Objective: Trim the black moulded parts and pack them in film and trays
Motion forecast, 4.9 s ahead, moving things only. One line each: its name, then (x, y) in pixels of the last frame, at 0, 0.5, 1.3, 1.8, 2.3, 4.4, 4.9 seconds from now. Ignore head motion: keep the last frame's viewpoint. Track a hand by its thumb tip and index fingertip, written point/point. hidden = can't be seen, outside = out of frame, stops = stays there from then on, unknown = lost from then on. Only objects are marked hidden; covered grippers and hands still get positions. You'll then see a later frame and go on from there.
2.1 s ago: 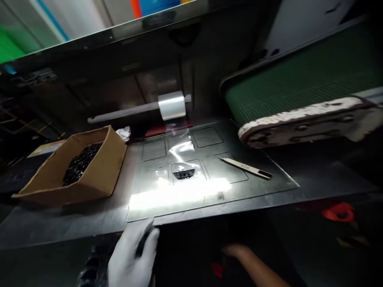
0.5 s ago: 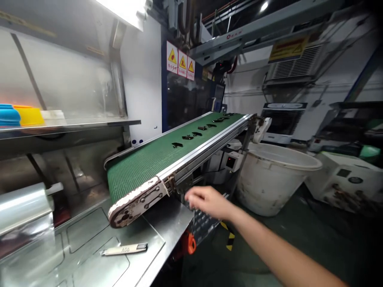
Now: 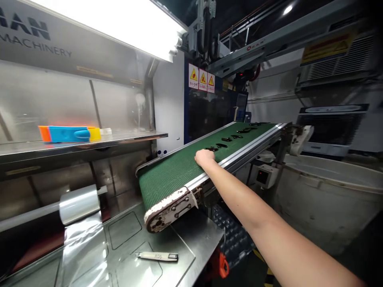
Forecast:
black moulded part: (182, 207) outside outside outside outside hidden hidden
right hand: (193, 158)/(197, 155) outside outside unknown

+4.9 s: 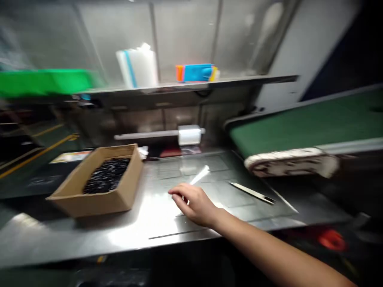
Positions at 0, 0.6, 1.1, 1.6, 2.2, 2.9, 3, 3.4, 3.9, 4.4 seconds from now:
utility knife marked A06: (252, 193) (253, 228) (254, 284) outside outside (302, 285) (281, 269) (268, 275) (249, 277) (257, 285)
black moulded part: hidden (237, 268) outside outside outside (264, 271) (265, 272) outside outside (240, 286)
right hand: (178, 192)/(173, 191) (258, 229)/(243, 220) outside outside outside (303, 280)/(280, 271) (292, 272)/(272, 264) (289, 277)/(263, 255) (267, 280)/(246, 260) (273, 285)/(260, 281)

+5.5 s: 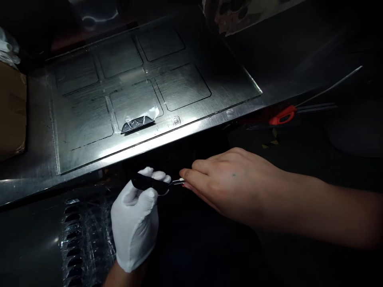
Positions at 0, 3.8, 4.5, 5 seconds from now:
utility knife marked A06: (181, 182) (231, 80) stops
black moulded part: (151, 184) hidden (76, 104) (113, 102)
right hand: (196, 182)/(191, 181) (247, 124)/(241, 136) (126, 122)/(132, 125) (139, 106)/(147, 108)

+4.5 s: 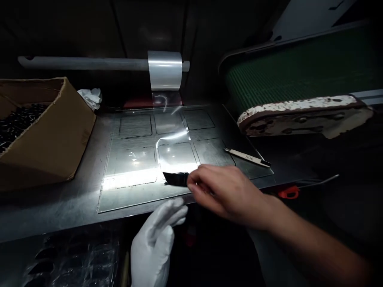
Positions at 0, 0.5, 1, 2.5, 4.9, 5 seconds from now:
utility knife marked A06: (248, 158) (248, 158) (246, 158) (230, 150) (235, 155) (235, 155)
black moulded part: (178, 179) (171, 161) (178, 161) (183, 163) (183, 164) (188, 163)
clear film strip: (172, 136) (172, 136) (172, 136) (172, 136) (172, 136) (173, 127)
right hand: (192, 188)/(191, 189) (183, 164)/(186, 165) (252, 162)/(247, 155) (239, 156)/(231, 147) unknown

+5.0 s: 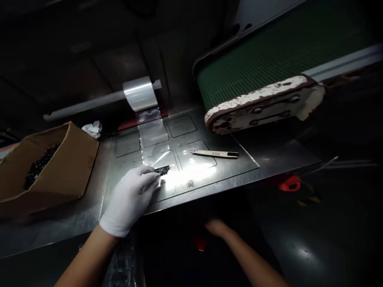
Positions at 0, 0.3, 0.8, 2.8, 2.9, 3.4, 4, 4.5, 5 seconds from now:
black moulded part: (160, 170) (165, 169) (166, 161) (163, 186) stops
black moulded part: hidden hidden outside (183, 203) (175, 224) (175, 239) (193, 255) (188, 252) (188, 256)
black plastic sprue: hidden hidden hidden (191, 194) (181, 214) (183, 230) hidden hidden hidden
clear film strip: (154, 140) (155, 136) (155, 130) (157, 147) stops
left hand: (159, 181)/(163, 179) (159, 172)/(163, 171) (159, 164)/(166, 161) (173, 215)/(190, 196) (161, 228)/(176, 206) (163, 239)/(178, 220) (195, 258)/(203, 233) (161, 234)/(184, 217) (180, 253)/(192, 230)

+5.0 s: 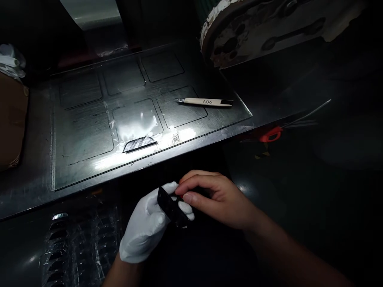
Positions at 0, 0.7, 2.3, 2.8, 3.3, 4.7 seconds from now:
utility knife marked A06: (205, 102) (205, 102) (205, 102) (205, 102) (192, 110) (174, 202)
black moulded part: (173, 208) (174, 213) hidden (35, 227) hidden (156, 220)
left hand: (165, 209)/(177, 186) (181, 222)/(185, 202) unknown
right hand: (185, 196)/(176, 194) (181, 208)/(179, 204) unknown

